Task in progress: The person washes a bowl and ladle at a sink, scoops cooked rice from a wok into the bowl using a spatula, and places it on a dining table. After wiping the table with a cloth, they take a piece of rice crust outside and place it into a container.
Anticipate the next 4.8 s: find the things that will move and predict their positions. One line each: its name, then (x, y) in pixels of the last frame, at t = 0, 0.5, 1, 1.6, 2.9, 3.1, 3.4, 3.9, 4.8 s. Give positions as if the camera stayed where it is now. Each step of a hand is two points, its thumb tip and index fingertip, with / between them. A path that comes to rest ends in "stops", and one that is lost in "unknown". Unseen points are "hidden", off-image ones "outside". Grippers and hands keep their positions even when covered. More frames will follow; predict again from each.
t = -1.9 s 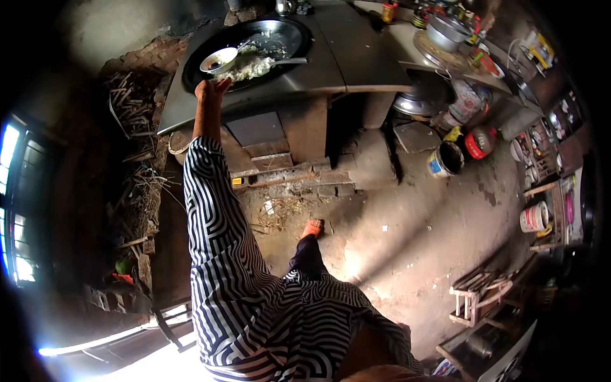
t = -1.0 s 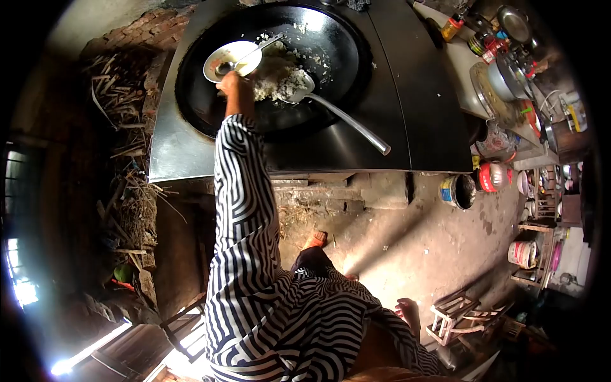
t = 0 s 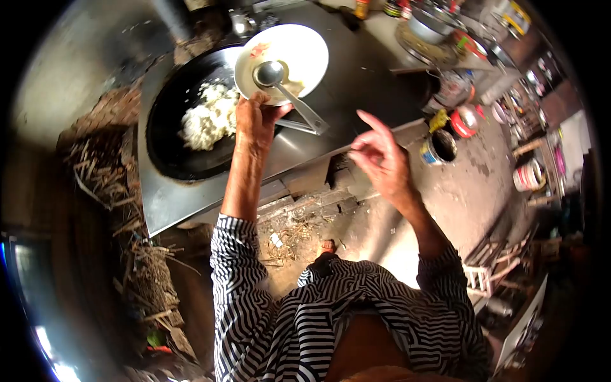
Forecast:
white enamel bowl: (282, 64) (453, 122) (506, 155) (519, 138) (526, 94) (520, 82) (517, 78) (513, 80) (520, 85)
metal ladle: (288, 94) (470, 136) (523, 164) (539, 143) (540, 98) (534, 90) (530, 84) (524, 85) (545, 89)
left hand: (266, 93)/(270, 86) (438, 142)/(435, 122) (497, 167)/(496, 155) (514, 137)/(512, 131) (522, 90)/(519, 84) (516, 79)/(513, 72) (514, 76)/(511, 72) (511, 78)/(508, 75) (520, 83)/(516, 81)
right hand: (354, 153)/(363, 116) (481, 152)/(478, 148) (536, 169)/(528, 168) (540, 157)/(541, 148) (545, 112)/(544, 107) (540, 100)/(539, 96) (534, 92)/(533, 89) (528, 88)/(526, 88) (555, 81)/(553, 81)

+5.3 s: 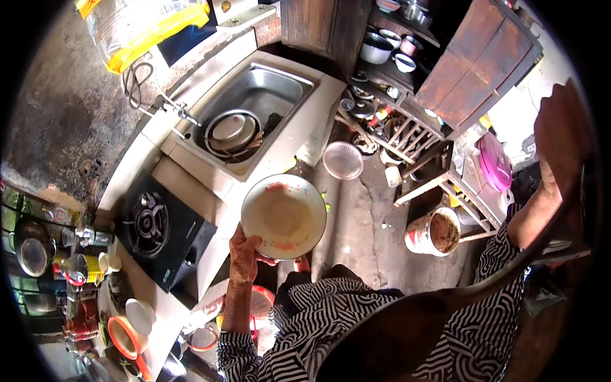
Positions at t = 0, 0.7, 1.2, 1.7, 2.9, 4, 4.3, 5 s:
white enamel bowl: (284, 217) (280, 137) (251, 150) (225, 154) (212, 132) (230, 113) (233, 131) (227, 144)
metal ladle: (453, 298) (413, 78) (265, 125) (233, 144) (217, 123) (240, 108) (242, 132) (231, 132)
left hand: (259, 238)/(260, 217) (267, 161)/(266, 152) (251, 175)/(243, 165) (224, 173)/(216, 165) (213, 149)/(204, 145) (201, 121)/(206, 114) (209, 135)/(212, 128) (217, 154)/(211, 146)
right hand: (569, 109)/(550, 91) outside/(390, 2) (278, 94)/(276, 101) (232, 93)/(235, 92) (189, 123)/(191, 117) (241, 101)/(239, 105) (243, 120)/(240, 126) (223, 133)/(225, 138)

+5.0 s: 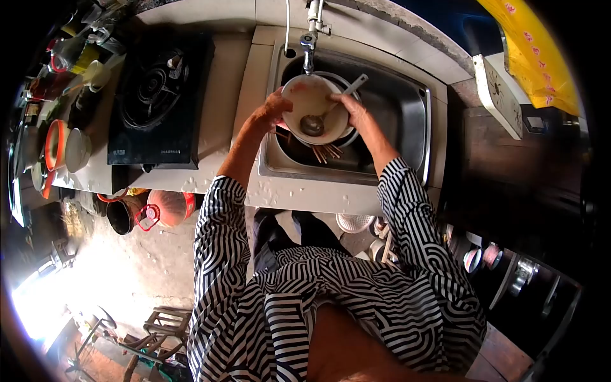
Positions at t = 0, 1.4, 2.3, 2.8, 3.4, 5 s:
white enamel bowl: (314, 109) (314, 97) (343, 109) (392, 112) (374, 130) (379, 134)
metal ladle: (331, 107) (338, 101) (376, 122) (417, 123) (387, 144) (387, 146)
left hand: (293, 108)/(301, 92) (299, 102)/(295, 87) (316, 90)/(323, 96) (293, 52)/(299, 59) (301, 61)/(315, 57) (323, 77)/(323, 76)
right hand: (327, 96)/(322, 99) (330, 94)/(320, 91) (364, 112)/(357, 110) (407, 119)/(407, 117) (387, 135)/(385, 136) (305, 77)/(300, 80)

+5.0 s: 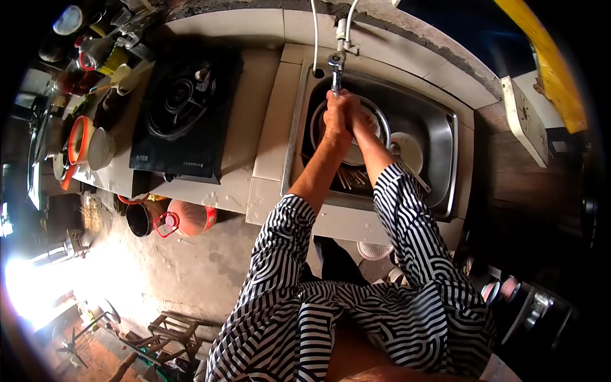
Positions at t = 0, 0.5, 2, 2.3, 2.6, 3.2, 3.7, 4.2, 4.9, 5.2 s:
wooden cupboard door: (525, 201) (525, 201) (525, 201) (525, 201) (525, 201) (557, 202) (549, 192) (549, 176) (561, 132) (563, 121)
left hand: (350, 97)/(350, 95) (372, 126)/(371, 119) (211, 265)/(209, 264) (232, 225)/(231, 228) (263, 215)/(262, 220) (533, 254)/(555, 234) (542, 238)/(549, 227) (542, 223)/(546, 218) (525, 224)/(528, 215) (520, 224)/(525, 220)
right hand: (332, 96)/(327, 99) (383, 104)/(373, 84) (434, 171)/(434, 167) (430, 265)/(431, 271) (437, 275)/(435, 276) (480, 254)/(475, 253) (501, 260)/(493, 255) (500, 261)/(498, 261) (526, 193)/(524, 194) (526, 175)/(525, 176)

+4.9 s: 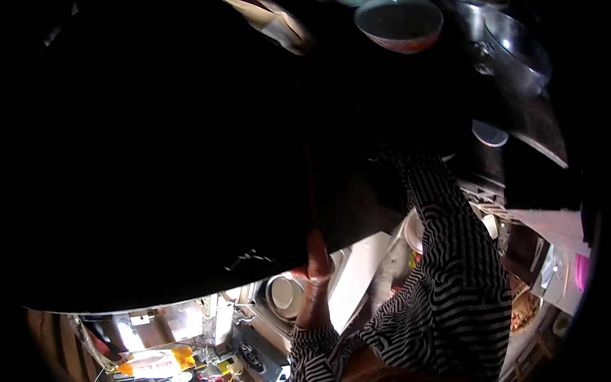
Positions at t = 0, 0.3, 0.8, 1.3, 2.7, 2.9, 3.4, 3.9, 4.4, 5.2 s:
red patterned enamel bowl: hidden hidden hidden (438, 179) outside outside outside outside outside outside
wooden cupboard door: (181, 181) (170, 182) (175, 170) (276, 182) hidden hidden hidden hidden hidden hidden
left hand: (316, 236)/(306, 225) (322, 238)/(315, 230) (312, 234)/(294, 225) (328, 256)/(277, 225) outside outside outside outside outside outside
right hand: (341, 74)/(346, 69) (317, 74)/(322, 70) (350, 81)/(353, 77) (471, 179)/(468, 172) outside outside outside outside outside outside

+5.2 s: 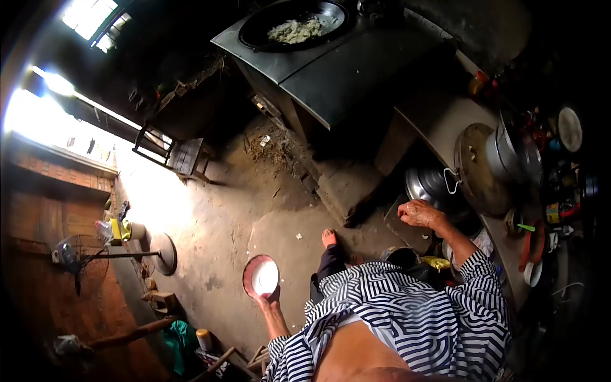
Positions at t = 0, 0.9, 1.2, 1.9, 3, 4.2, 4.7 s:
red patterned enamel bowl: (262, 277) (277, 56) (269, 52) (278, 39) (283, 26) (303, 34) (303, 34)
heap of cooked rice: (295, 31) (295, 31) (295, 31) (295, 31) outside outside outside
left hand: (265, 289)/(261, 278) (287, 35)/(286, 34) (276, 26)/(274, 24) (273, 16)/(268, 18) (279, 5)/(276, 5) (273, 0)/(272, 2) (294, 6)/(294, 5)
right hand: (405, 217)/(402, 215) outside outside outside outside outside outside

